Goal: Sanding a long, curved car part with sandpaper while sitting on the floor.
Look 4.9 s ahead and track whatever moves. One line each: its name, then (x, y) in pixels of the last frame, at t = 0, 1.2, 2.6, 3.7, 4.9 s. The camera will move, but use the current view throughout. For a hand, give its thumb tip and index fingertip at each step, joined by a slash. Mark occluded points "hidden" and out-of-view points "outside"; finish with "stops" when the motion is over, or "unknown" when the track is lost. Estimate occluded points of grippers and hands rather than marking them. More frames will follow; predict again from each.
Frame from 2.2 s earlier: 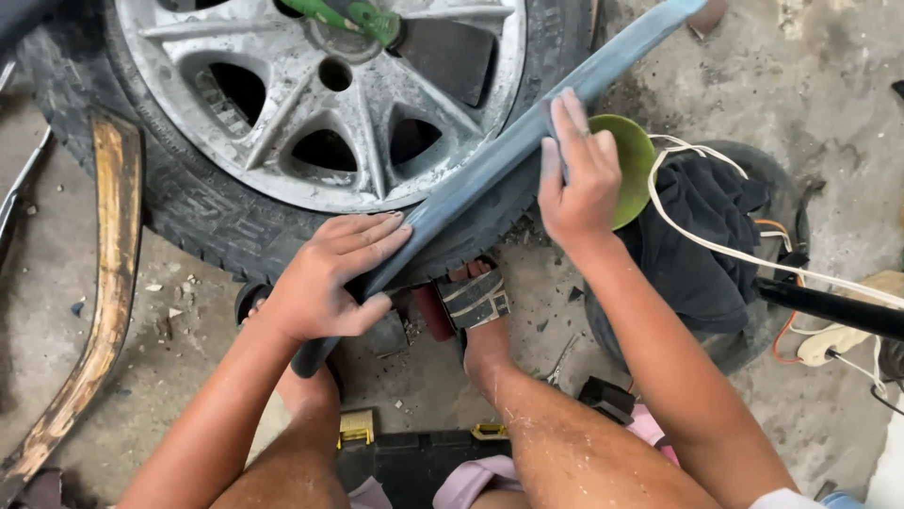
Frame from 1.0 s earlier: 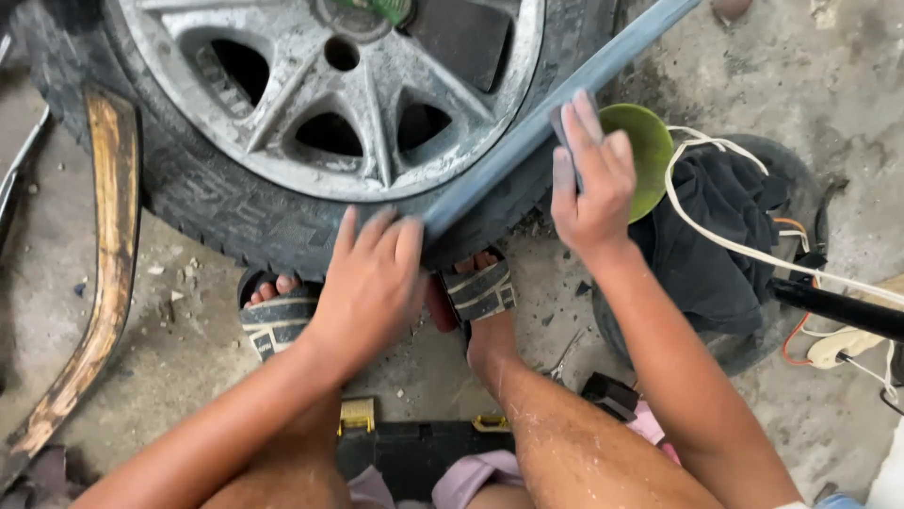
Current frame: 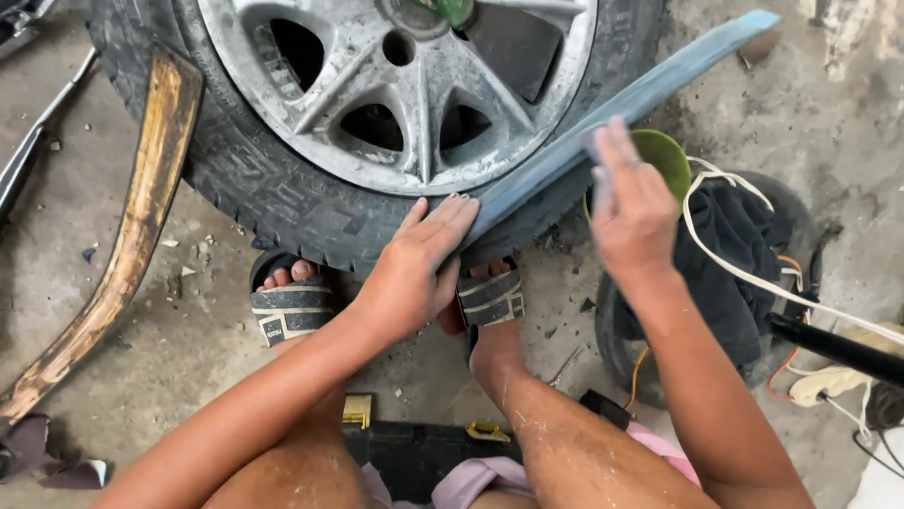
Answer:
small folded piece of sandpaper: (599, 150) (526, 201) (534, 191) (517, 205) (546, 182)
right hand: (602, 162)/(600, 128) (547, 203)/(547, 168) (547, 203)/(540, 170) (544, 208)/(530, 177) (554, 202)/(567, 159)

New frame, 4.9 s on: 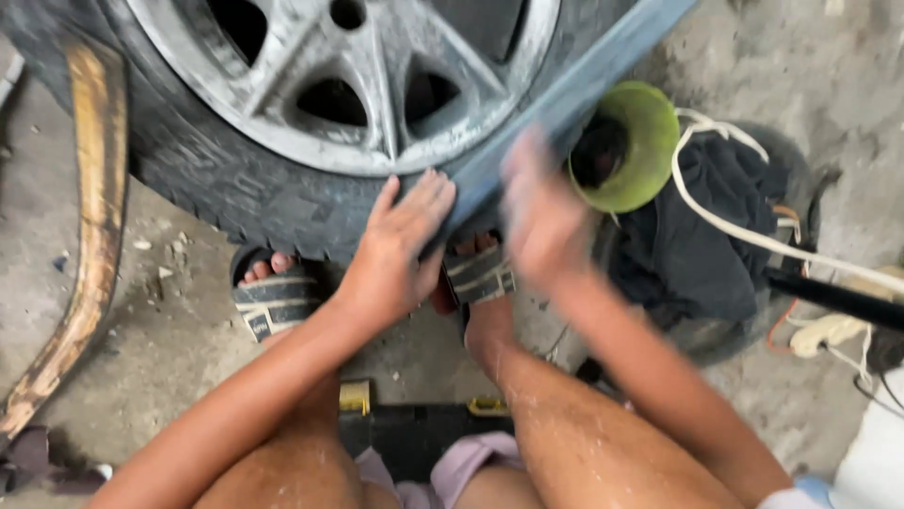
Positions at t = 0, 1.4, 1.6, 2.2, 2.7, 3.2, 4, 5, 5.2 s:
small folded piece of sandpaper: (517, 161) (548, 136) (527, 159) (523, 149) (530, 132) (473, 201) (557, 106) (526, 121) (541, 135)
left hand: (435, 253)/(451, 190) (435, 249)/(449, 191) (434, 243)/(447, 187) (438, 247)/(450, 191) (434, 248)/(448, 187) (438, 237)/(449, 177) (443, 236)/(452, 190) (430, 242)/(417, 163) (434, 241)/(419, 166)
right hand: (528, 181)/(536, 135) (545, 162)/(534, 126) (536, 169)/(530, 123) (522, 175)/(514, 131) (520, 168)/(515, 132) (493, 213)/(499, 162) (535, 142)/(525, 107) (527, 152)/(515, 115) (537, 172)/(521, 138)

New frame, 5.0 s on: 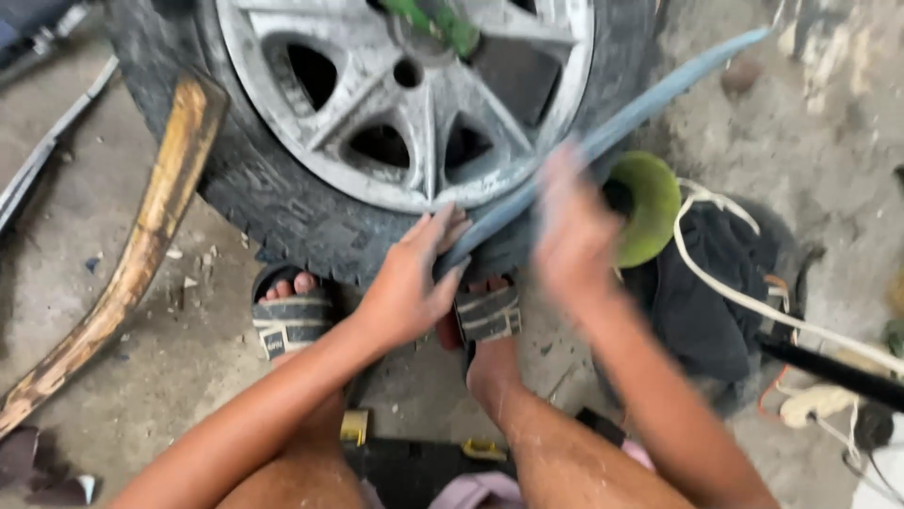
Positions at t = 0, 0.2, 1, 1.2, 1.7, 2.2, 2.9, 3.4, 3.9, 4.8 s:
long curved blue-gray car trim: (540, 184) (547, 184) (545, 194) (554, 192) (551, 181) (548, 194) (550, 193) (549, 197) (546, 192) (545, 202)
small folded piece of sandpaper: (555, 173) (566, 186) (573, 185) (533, 211) (497, 232) (514, 225) (502, 234) (569, 167) (509, 244) (600, 162)
left hand: (456, 269)/(453, 197) (459, 269)/(454, 200) (460, 283)/(463, 210) (460, 288)/(463, 216) (453, 277)/(459, 208) (460, 282)/(463, 214) stops
right hand: (553, 199)/(546, 166) (559, 217)/(548, 186) (566, 206)/(559, 177) (527, 238)/(516, 204) (505, 248)/(494, 215) (516, 244)/(510, 212) (513, 254)/(506, 220) (570, 189)/(569, 154) (517, 254)/(513, 221) (600, 174)/(598, 137)

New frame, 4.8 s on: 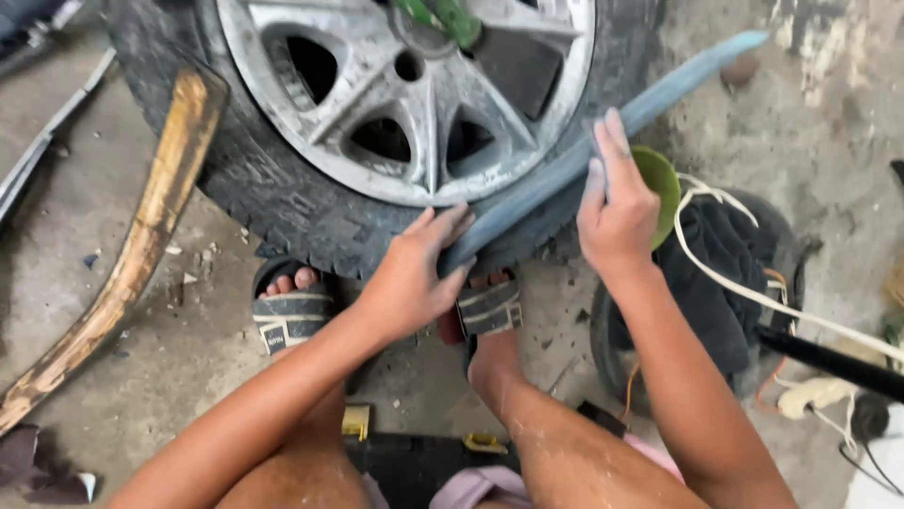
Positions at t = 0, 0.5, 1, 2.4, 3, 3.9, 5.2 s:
long curved blue-gray car trim: (545, 184) (548, 179) (548, 173) (533, 170) (528, 176) (531, 180) (559, 165)
small folded piece of sandpaper: (600, 141) (604, 162) (611, 160) (584, 137) (548, 167) (577, 147) (531, 206)
left hand: (459, 268)/(465, 199) (442, 271)/(474, 218) (439, 255)/(468, 194) (459, 242)/(474, 201) (457, 248)/(474, 198) (473, 254)/(481, 220) (474, 279)/(488, 218)
right hand: (600, 154)/(598, 115) (599, 179)/(605, 143) (596, 191)/(609, 151) (550, 164)/(554, 164) (531, 187)/(544, 184) (566, 172)/(563, 127) (525, 216)/(532, 217)

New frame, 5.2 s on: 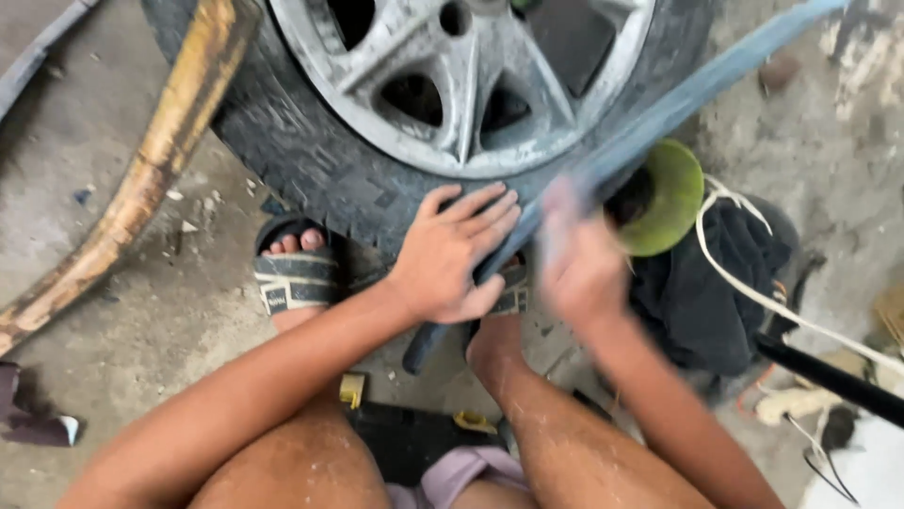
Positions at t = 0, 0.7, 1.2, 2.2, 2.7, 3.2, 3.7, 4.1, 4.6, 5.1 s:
long curved blue-gray car trim: (602, 161) (616, 159) (605, 169) (597, 169) (578, 165) (564, 150) (581, 153) (582, 153) (586, 164) (591, 158)
small folded piece of sandpaper: (562, 201) (528, 227) (638, 164) (603, 163) (591, 180) (585, 146) (573, 168) (598, 145) (614, 149) (576, 166)
left hand: (494, 271)/(517, 208) (497, 269)/(524, 206) (498, 267)/(525, 205) (501, 266)/(527, 203) (482, 247)/(525, 182) (495, 203)/(521, 163) (494, 206)/(522, 164) (491, 211)/(523, 168) (496, 218)/(526, 170) (495, 220)/(528, 171)
right hand: (556, 211)/(560, 213) (528, 227)/(531, 217) (598, 188)/(598, 178) (578, 188)/(577, 160) (595, 204)/(587, 164) (573, 175)/(574, 134) (551, 189)/(559, 151) (576, 177)/(580, 136) (588, 172)/(590, 134) (570, 197)/(566, 157)

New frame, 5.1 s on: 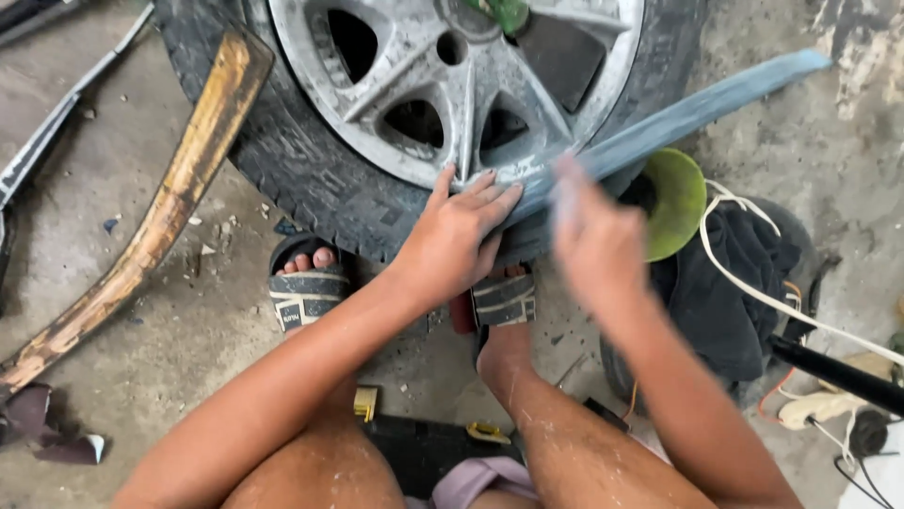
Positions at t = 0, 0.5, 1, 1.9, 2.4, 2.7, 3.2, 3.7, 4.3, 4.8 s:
small folded piece of sandpaper: (565, 178) (556, 197) (546, 204) (597, 171) (634, 140) (633, 141) (537, 214) (560, 181) (535, 218) (558, 189)
left hand: (492, 233)/(520, 185) (487, 232)/(514, 183) (488, 234)/(514, 187) (485, 243)/(514, 190) (490, 244)/(521, 194) (487, 242)/(519, 187) (495, 239)/(515, 198) (497, 247)/(516, 195) (494, 247)/(495, 155) (492, 249)/(500, 167)
right hand: (561, 208)/(555, 170) (548, 217)/(553, 174) (548, 220)/(543, 178) (609, 192)/(606, 150) (618, 172)/(615, 136) (611, 173)/(611, 142) (537, 237)/(537, 194) (555, 210)/(558, 168) (538, 232)/(534, 190) (546, 219)/(549, 174)

